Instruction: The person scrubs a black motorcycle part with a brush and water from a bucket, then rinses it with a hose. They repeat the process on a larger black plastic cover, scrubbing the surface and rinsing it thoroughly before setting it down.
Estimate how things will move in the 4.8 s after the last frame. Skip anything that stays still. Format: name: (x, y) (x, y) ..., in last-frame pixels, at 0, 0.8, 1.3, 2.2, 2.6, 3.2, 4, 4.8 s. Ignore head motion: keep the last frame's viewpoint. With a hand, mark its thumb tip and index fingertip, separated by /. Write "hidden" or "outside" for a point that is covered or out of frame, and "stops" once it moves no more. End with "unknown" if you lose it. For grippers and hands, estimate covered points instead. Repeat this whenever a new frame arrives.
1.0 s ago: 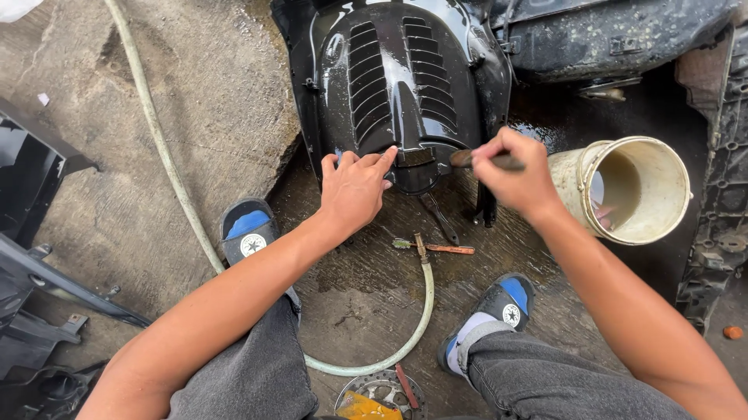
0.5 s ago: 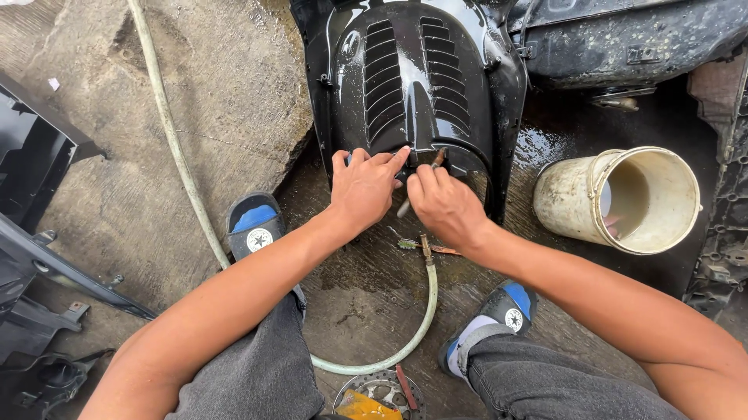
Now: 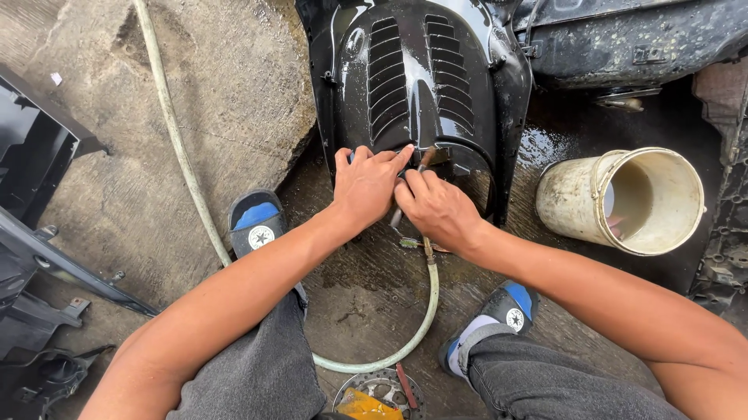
dark-handled paintbrush: (413, 186) (428, 182) (463, 163) (465, 165) (459, 163) (453, 179) (531, 145) (500, 146)
right hand: (406, 190)/(409, 185) (409, 198)/(415, 195) (459, 174)/(457, 164) (476, 169)/(475, 162) (452, 172)/(452, 161) (449, 188)/(442, 186) (524, 157)/(518, 148) (501, 145)/(498, 145)

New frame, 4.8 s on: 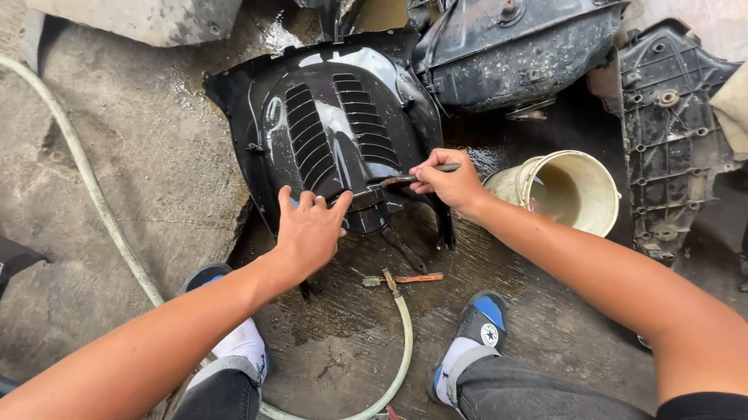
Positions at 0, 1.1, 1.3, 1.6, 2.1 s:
dark-handled paintbrush: (418, 175) (423, 213) (419, 214) (414, 217) (422, 211)
left hand: (337, 230)/(344, 196) (333, 233)/(335, 194) (330, 233)/(334, 196) (326, 229)/(333, 201) (321, 225)/(335, 205)
right hand: (418, 174)/(416, 174) (423, 222)/(423, 221) (418, 224)/(420, 223) (415, 227)/(416, 230) (420, 220)/(424, 221)

